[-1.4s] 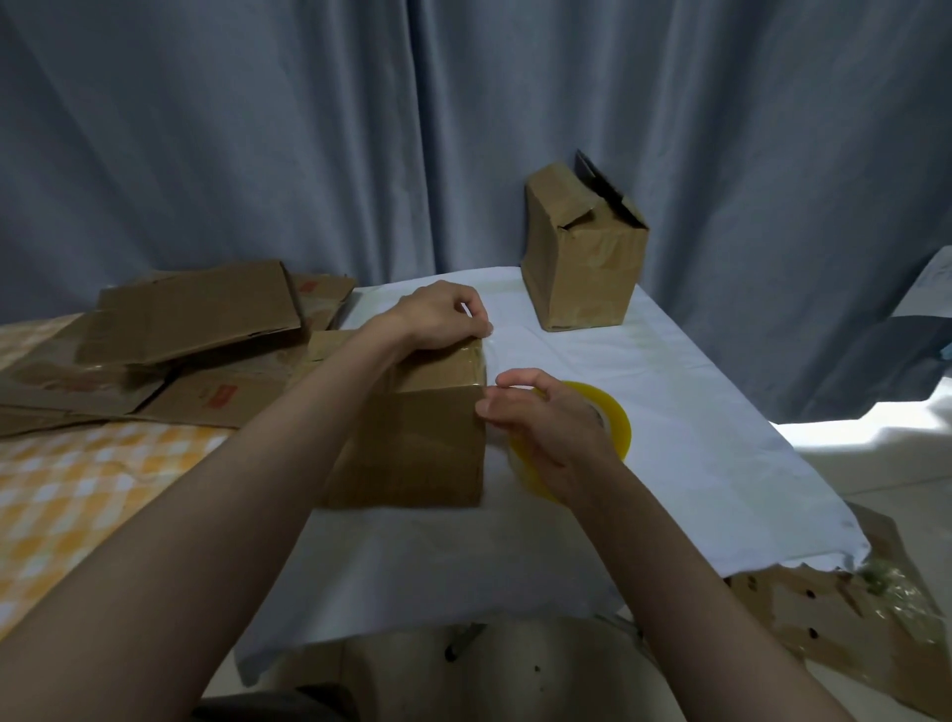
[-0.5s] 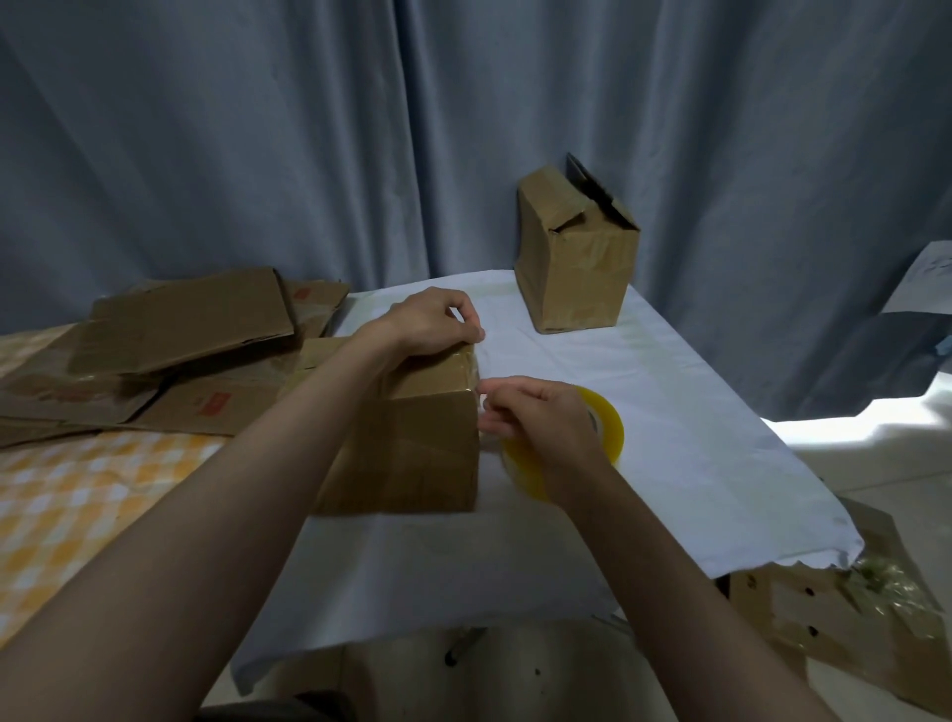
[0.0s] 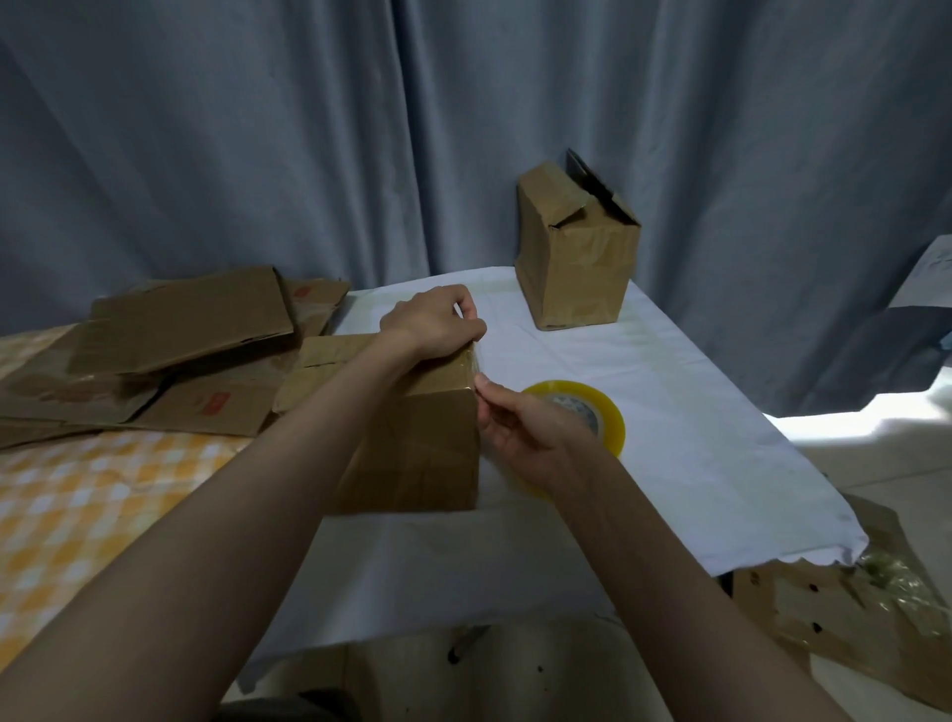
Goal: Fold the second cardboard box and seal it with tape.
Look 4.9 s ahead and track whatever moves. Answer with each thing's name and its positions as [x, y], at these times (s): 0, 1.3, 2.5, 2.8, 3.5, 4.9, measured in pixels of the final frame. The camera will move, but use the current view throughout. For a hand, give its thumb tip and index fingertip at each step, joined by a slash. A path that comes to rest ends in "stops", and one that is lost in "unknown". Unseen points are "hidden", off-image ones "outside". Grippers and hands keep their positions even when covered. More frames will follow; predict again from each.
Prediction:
small brown cardboard box with white label: [393, 424] [387, 430] [380, 454] [361, 460] [371, 426] [398, 410]
yellow roll of packing tape: [567, 436] [567, 436] [567, 436] [567, 436] [567, 436] [558, 390]
left hand: [481, 323]/[474, 325] [466, 326]/[476, 345] [452, 362]/[456, 360] [433, 390]/[439, 350] [419, 313]/[382, 331] [499, 381]/[500, 345]
right hand: [470, 383]/[468, 388] [459, 377]/[471, 394] [472, 381]/[479, 387] [462, 373]/[468, 367] [391, 420]/[425, 420] [567, 442]/[568, 398]

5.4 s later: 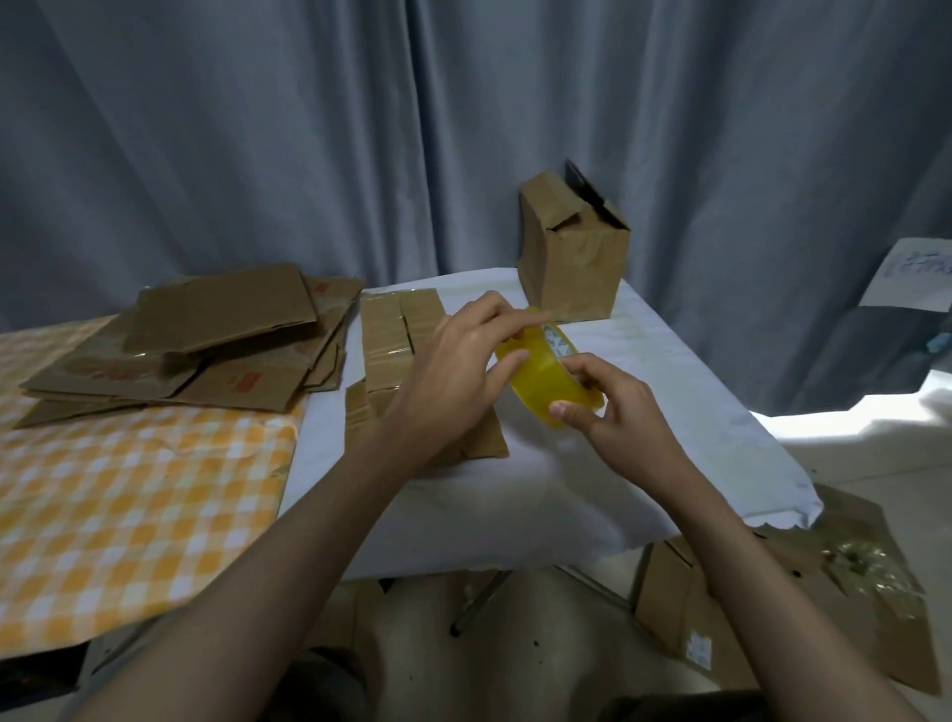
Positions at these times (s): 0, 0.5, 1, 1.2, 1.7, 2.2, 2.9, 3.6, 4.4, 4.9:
yellow roll of packing tape: [549, 375] [540, 384] [545, 390] [562, 393] [552, 403] [541, 387] [530, 382] [532, 400] [528, 409] [514, 415]
left hand: [523, 347]/[541, 317] [517, 356]/[528, 346] [514, 333]/[516, 336] [502, 322]/[514, 328] [479, 329]/[479, 323] [396, 372]/[393, 361] [375, 364]/[365, 360] [388, 384]/[354, 370] [444, 446]/[452, 370] [435, 453]/[440, 374]
right hand: [549, 404]/[552, 371] [552, 417]/[542, 377] [554, 401]/[540, 380] [563, 377]/[559, 385] [549, 441]/[558, 380] [577, 389]/[543, 327] [555, 364]/[505, 322] [541, 380]/[505, 341] [540, 384]/[496, 355] [517, 408]/[482, 341]

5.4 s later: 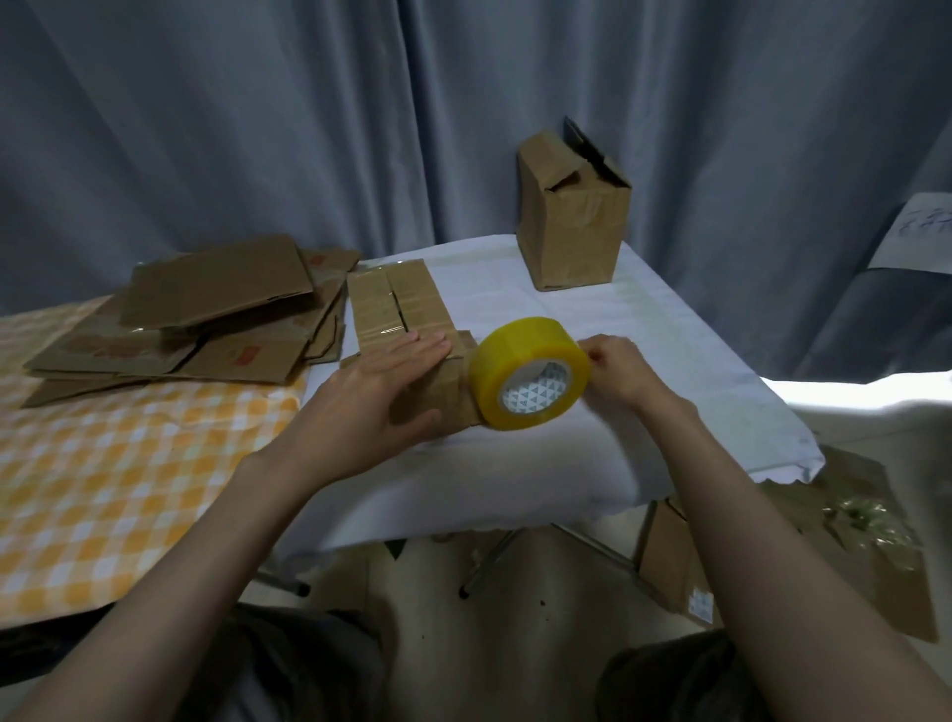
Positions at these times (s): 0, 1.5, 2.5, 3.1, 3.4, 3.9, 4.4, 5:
small brown cardboard box with white label: [408, 347] [384, 367] stops
yellow roll of packing tape: [530, 374] [504, 387] [516, 384] [516, 377] [514, 376] [506, 379] [514, 376] [516, 377]
small pink box cutter: hidden [487, 350] [467, 358] [603, 316] hidden hidden hidden hidden
left hand: [437, 414]/[445, 336] [471, 330]/[468, 331] [468, 335]/[473, 338] [474, 339]/[473, 341] [474, 339]/[476, 339] [458, 355]/[437, 350] [454, 366]/[439, 356] [461, 349]/[460, 347]
right hand: [581, 367]/[565, 381] [471, 340]/[482, 335] [463, 344]/[470, 350] [585, 327]/[591, 316] [564, 331]/[567, 321] [502, 377]/[489, 324] [515, 373]/[510, 323] [517, 375]/[513, 327]

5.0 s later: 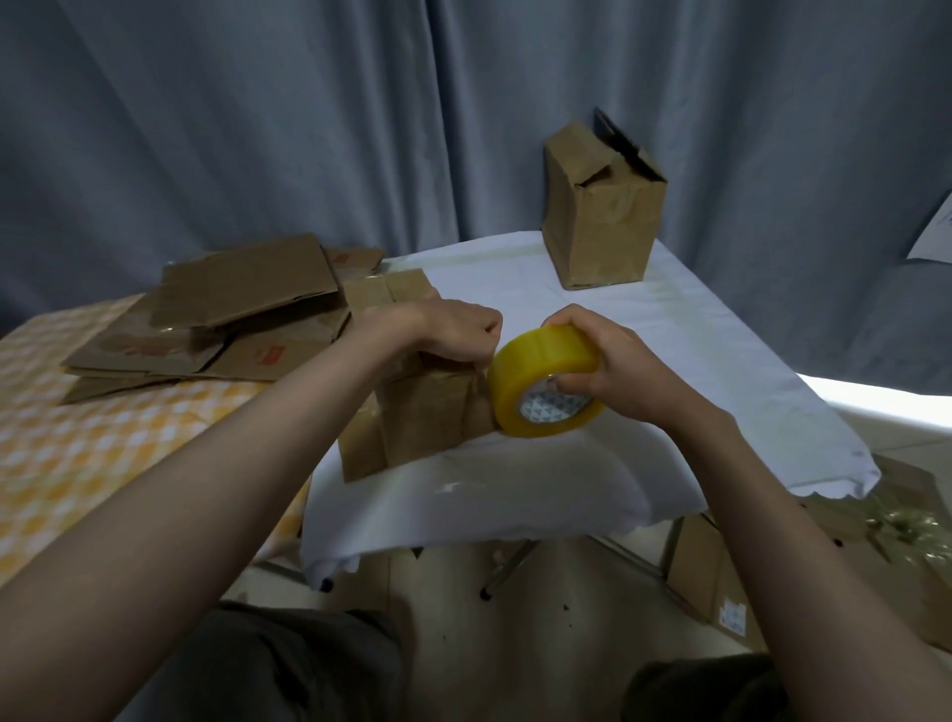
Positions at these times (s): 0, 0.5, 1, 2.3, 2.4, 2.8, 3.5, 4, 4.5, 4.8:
small brown cardboard box with white label: [412, 371] [413, 370] [401, 371] [401, 371] [401, 371] [401, 371] [401, 371] [391, 370] stops
yellow roll of packing tape: [546, 381] [546, 381] [549, 381] [573, 364] [567, 359] [547, 363] stops
left hand: [488, 353]/[488, 350] [492, 363]/[486, 359] [503, 357]/[498, 351] [537, 299]/[543, 307] [535, 293]/[537, 299] [529, 320]/[515, 269] [420, 355]/[424, 344] [354, 370]/[338, 378] [360, 392]/[335, 385] [359, 397]/[335, 369]
right hand: [547, 381]/[544, 330] [544, 381]/[544, 330] [547, 381]/[550, 328] [562, 336]/[561, 306] [563, 338]/[565, 324] [544, 346]/[549, 321] [479, 343]/[481, 349] [438, 365]/[451, 364] [438, 364]/[450, 357] [438, 377]/[443, 349]

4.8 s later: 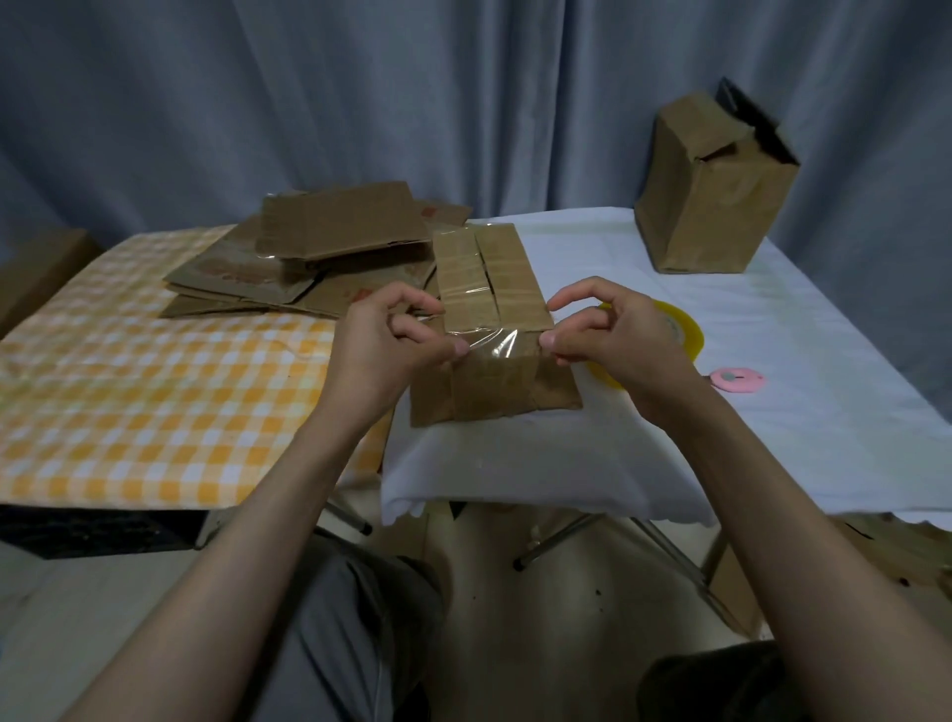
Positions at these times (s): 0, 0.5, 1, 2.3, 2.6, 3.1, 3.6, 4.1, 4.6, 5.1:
left hand: [466, 344]/[443, 312] [476, 352]/[450, 333] [467, 348]/[454, 335] [461, 360]/[465, 323] [456, 351]/[460, 330] [529, 364]/[514, 269] [522, 359]/[509, 275] [506, 284]/[505, 277] [496, 238]/[489, 240] [488, 236]/[432, 216]
right hand: [545, 335]/[552, 308] [531, 347]/[542, 326] [538, 348]/[546, 323] [552, 346]/[551, 325] [551, 343]/[549, 324] [531, 348]/[549, 328] [529, 350]/[545, 330] [505, 337]/[503, 305] [498, 341]/[494, 307] [518, 318]/[518, 286]

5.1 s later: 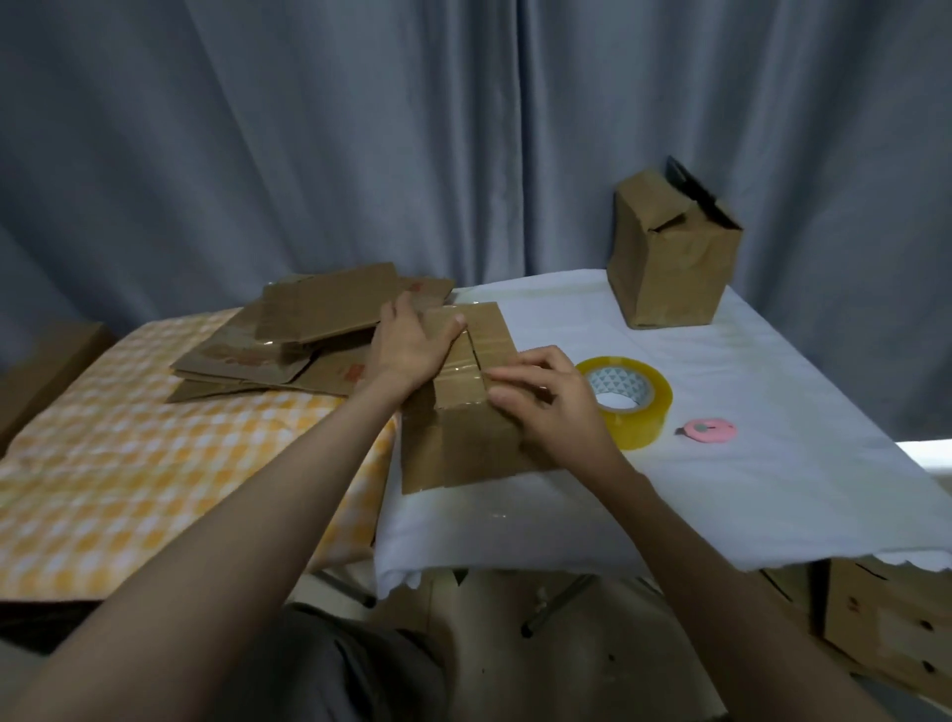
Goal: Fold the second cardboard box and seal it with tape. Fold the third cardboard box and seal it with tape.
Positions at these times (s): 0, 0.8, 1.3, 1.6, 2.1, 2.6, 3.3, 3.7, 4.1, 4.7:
small brown cardboard box with white label: [472, 393] [502, 316] [483, 355] [471, 372] [461, 371] [464, 374] [519, 324] [581, 287] [569, 288] [569, 276]
flattened plain brown cardboard box: [330, 302] [330, 302] [330, 302] [330, 302] [330, 302] [330, 302] [330, 302] [330, 302] [329, 304] [375, 297]
left hand: [464, 314]/[414, 298] [471, 262]/[448, 248] [491, 401]/[428, 334] [459, 436]/[404, 366] [437, 395]/[383, 330] [412, 333]/[395, 311] [507, 305]/[490, 275] [573, 303]/[561, 248] [406, 292]/[406, 282] [328, 338]/[290, 310]
right hand: [492, 391]/[491, 361] [536, 360]/[535, 319] [537, 401]/[494, 392] [561, 367]/[592, 334] [524, 373]/[530, 326] [526, 335]/[538, 323] [509, 300]/[516, 295] [611, 280]/[617, 255] [516, 248]/[516, 224] [422, 283]/[436, 293]

